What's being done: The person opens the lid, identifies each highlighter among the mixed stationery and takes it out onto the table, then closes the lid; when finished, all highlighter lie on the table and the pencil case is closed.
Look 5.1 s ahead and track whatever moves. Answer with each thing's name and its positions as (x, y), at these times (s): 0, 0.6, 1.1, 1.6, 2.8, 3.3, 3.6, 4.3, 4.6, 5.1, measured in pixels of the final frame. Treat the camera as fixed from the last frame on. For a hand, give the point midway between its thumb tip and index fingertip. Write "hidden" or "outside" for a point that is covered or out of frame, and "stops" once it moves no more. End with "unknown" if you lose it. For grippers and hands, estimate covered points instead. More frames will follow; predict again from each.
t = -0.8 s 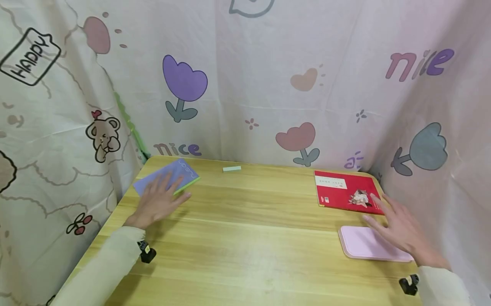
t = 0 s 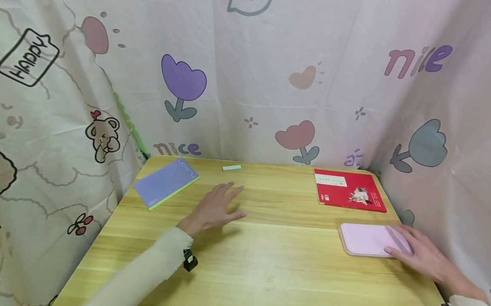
pink pencil case: (374, 241) (369, 239) (354, 238) (336, 235) (267, 214) (248, 210) (246, 209) (248, 198) (249, 193) (249, 192)
left hand: (239, 202) (277, 213) (305, 226) (311, 237) (243, 216) (224, 212) (225, 211) (227, 198) (230, 195) (233, 193)
right hand: (387, 237) (381, 246) (365, 245) (346, 243) (283, 221) (262, 215) (258, 213) (258, 202) (259, 197) (258, 195)

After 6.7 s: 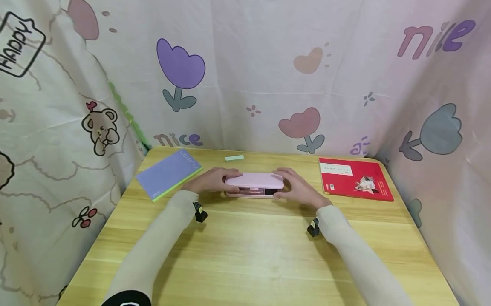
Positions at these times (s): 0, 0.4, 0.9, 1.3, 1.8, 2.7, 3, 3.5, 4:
purple and pink highlighter: hidden hidden hidden hidden hidden hidden (249, 185) (248, 186) (238, 185)
left hand: (236, 183) (235, 180) (235, 177) (222, 170) (232, 182) (230, 186) (231, 186) (231, 187) (221, 187)
right hand: (269, 185) (279, 192) (270, 193) (268, 185) (264, 190) stops

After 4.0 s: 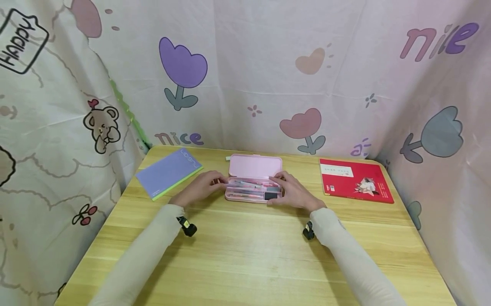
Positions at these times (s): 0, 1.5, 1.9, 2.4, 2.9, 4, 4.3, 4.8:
purple and pink highlighter: (239, 185) (216, 207) stops
white highlighter with pink cap: hidden hidden hidden hidden (248, 187) (234, 189) (218, 206) (216, 215)
left hand: (221, 186) (199, 207) (202, 207) (219, 190) (231, 187) (214, 189) (199, 206) (196, 216)

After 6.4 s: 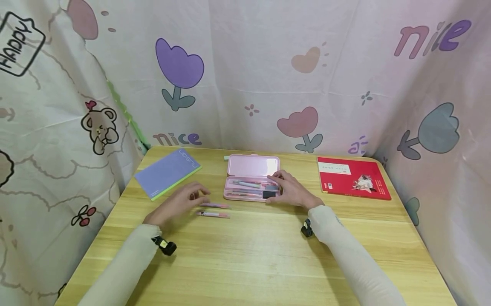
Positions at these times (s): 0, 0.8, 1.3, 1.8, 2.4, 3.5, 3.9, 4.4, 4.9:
white highlighter with green cap: (248, 184) (248, 183) (246, 181) (231, 193) (214, 220) (214, 226) stops
left hand: (203, 198) (230, 183) (229, 183) (209, 194) (193, 222) (195, 228) (194, 223) (208, 194) (230, 184)

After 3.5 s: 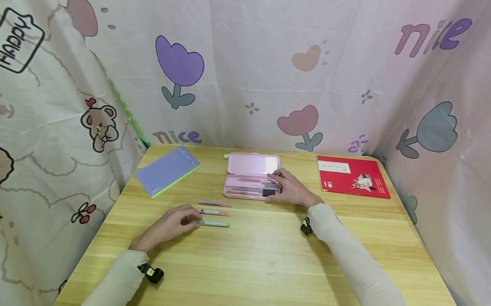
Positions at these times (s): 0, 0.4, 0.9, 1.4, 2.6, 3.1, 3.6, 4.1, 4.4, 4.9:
left hand: (195, 226) (194, 221) (208, 193) (230, 182) stops
right hand: (262, 189) (262, 189) (262, 188) (262, 188) (259, 185) (251, 195) (250, 197) (249, 194) (249, 195) (263, 193)

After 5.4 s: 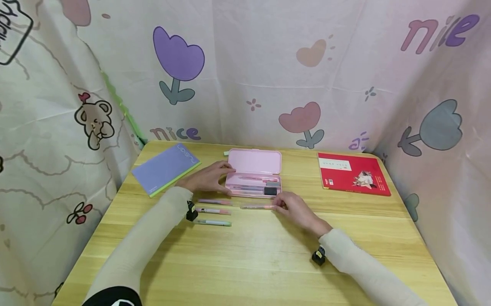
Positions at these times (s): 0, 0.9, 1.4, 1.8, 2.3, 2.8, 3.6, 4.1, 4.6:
right hand: (268, 210) (268, 210) (268, 210) (268, 210) (267, 202) (254, 197) (253, 196) (252, 195) (259, 190)

